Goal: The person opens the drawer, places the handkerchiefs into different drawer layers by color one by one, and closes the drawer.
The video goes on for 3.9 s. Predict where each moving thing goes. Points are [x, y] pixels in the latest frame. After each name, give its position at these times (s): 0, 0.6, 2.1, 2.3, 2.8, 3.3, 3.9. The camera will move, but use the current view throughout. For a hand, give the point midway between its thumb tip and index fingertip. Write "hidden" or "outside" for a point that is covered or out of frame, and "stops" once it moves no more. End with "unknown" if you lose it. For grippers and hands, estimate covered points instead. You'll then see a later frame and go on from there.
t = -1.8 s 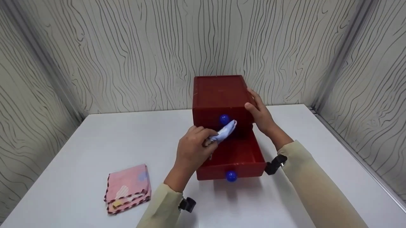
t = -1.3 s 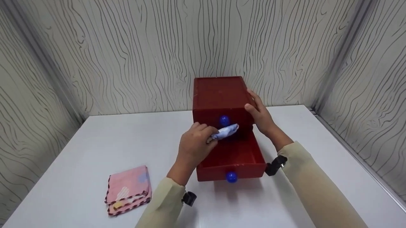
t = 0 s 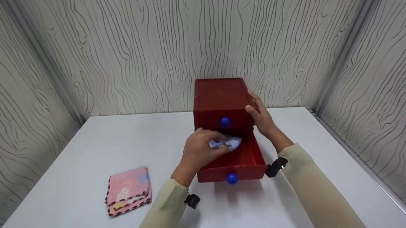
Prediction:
red drawer with blue knob: [231, 161] [231, 161] [231, 162] [231, 162] [228, 156] [228, 150] [226, 143]
left hand: [230, 150] [229, 152] [239, 186] [239, 184] [236, 175] [236, 166] [234, 155]

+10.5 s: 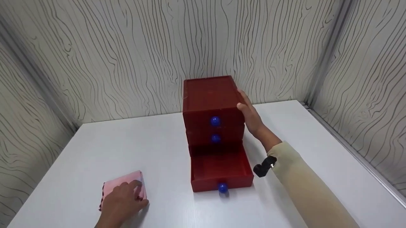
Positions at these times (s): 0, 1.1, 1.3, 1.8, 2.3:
pink handkerchief: [123, 189] [133, 180] [143, 172] [160, 161] [190, 143]
left hand: [149, 201] [152, 190] [152, 183] [159, 168] [187, 154]

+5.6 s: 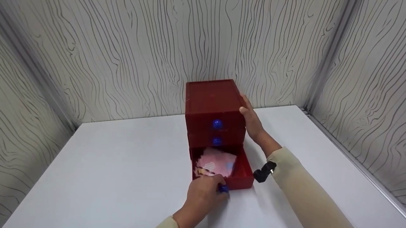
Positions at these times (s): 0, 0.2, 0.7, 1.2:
red drawer with blue knob: [222, 173] [221, 169] [219, 160] [218, 153]
left hand: [231, 195] [230, 189] [226, 174] [223, 162]

